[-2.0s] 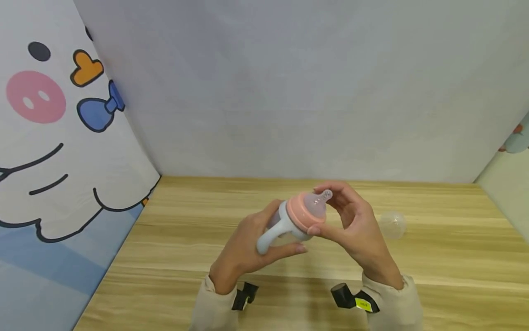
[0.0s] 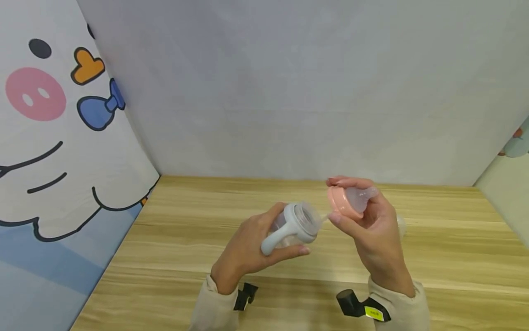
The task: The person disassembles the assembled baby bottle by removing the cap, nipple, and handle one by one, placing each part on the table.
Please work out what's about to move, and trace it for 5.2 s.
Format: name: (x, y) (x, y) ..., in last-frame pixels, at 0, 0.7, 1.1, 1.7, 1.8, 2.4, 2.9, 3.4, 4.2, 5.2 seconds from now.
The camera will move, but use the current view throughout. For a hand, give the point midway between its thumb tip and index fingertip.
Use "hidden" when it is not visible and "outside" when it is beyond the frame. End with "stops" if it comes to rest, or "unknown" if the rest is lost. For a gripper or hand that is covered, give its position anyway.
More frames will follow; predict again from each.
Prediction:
nipple with pink collar and straw: (349, 200) (364, 197) (369, 195) (381, 196) (383, 195) (395, 198) (401, 199) (409, 199) (417, 201) (423, 207)
right hand: (326, 199) (342, 192) (347, 190) (358, 190) (360, 190) (371, 192) (377, 192) (384, 192) (393, 193) (397, 198)

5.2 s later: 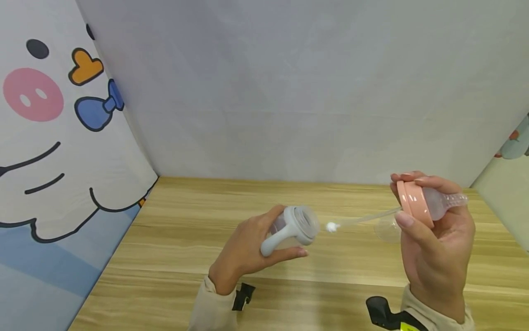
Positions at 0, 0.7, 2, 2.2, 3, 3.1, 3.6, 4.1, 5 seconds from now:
clear baby bottle body: (286, 227) (285, 227) (274, 222) stops
nipple with pink collar and straw: (421, 203) (403, 202) (372, 196) (368, 196) (358, 195) (357, 196) (351, 198) (345, 199) (346, 202)
pale blue bottle handle ring: (287, 230) (286, 229) (275, 225) stops
left hand: (294, 229) (293, 227) (282, 223) stops
right hand: (395, 195) (380, 195) (352, 193) (350, 192) (340, 193) (339, 193) (336, 194) (331, 196) (331, 198)

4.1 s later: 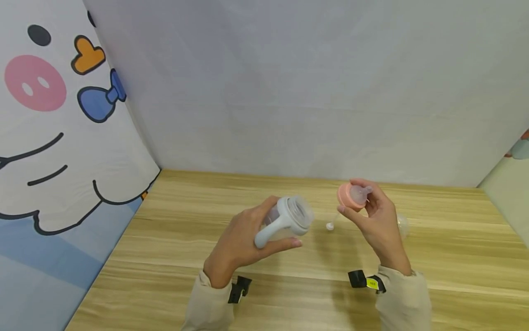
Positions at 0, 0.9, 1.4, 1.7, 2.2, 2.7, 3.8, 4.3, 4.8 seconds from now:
nipple with pink collar and straw: (352, 196) (356, 198) (364, 202) (360, 206) (353, 212) (352, 213) (345, 214) stops
right hand: (337, 193) (337, 195) (342, 198) (341, 203) (337, 208) (337, 211) (336, 210) (339, 208) (340, 196)

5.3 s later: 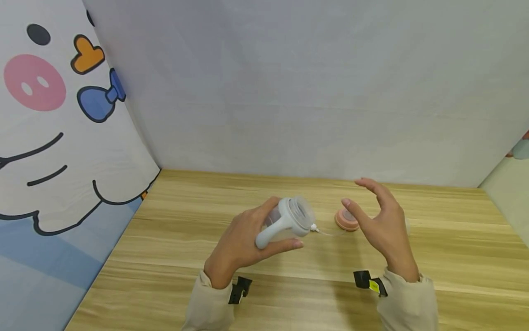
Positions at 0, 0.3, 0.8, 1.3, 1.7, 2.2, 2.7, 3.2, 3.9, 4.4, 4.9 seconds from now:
pale blue bottle handle ring: (283, 222) (284, 222) (283, 222) (284, 222) (285, 223) (284, 222) (285, 222) (288, 222) (296, 221) (323, 216) (334, 212)
left hand: (290, 220) (290, 220) (290, 219) (290, 221) (291, 222) (288, 221) (289, 222) (289, 222) (289, 221) (284, 218) (280, 214)
right hand: (341, 190) (340, 189) (333, 191) (310, 203) (299, 209) (291, 210) (289, 211) (291, 209) (298, 207) (316, 201) (327, 198)

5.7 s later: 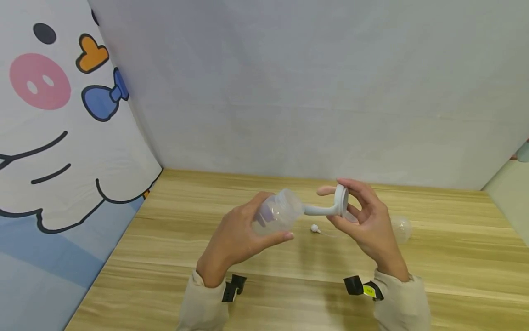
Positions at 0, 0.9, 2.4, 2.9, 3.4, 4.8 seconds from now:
pale blue bottle handle ring: (336, 208) (323, 212) (318, 218) (317, 221) (316, 227) (318, 225)
right hand: (326, 197) (314, 204) (309, 211) (309, 214) (309, 219) (320, 208)

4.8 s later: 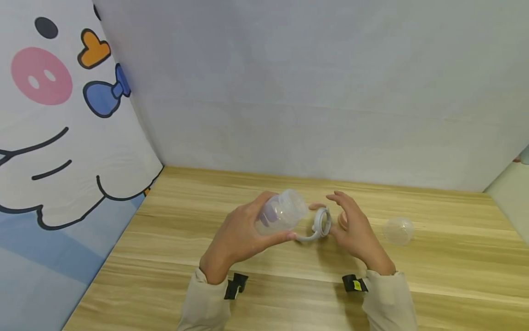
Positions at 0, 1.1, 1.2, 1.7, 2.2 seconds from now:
clear baby bottle body: (280, 213) (278, 198) (278, 197) (284, 193) (288, 195)
left hand: (284, 213) (279, 193) (279, 193) (286, 189) (288, 189)
right hand: (321, 208) (335, 192) stops

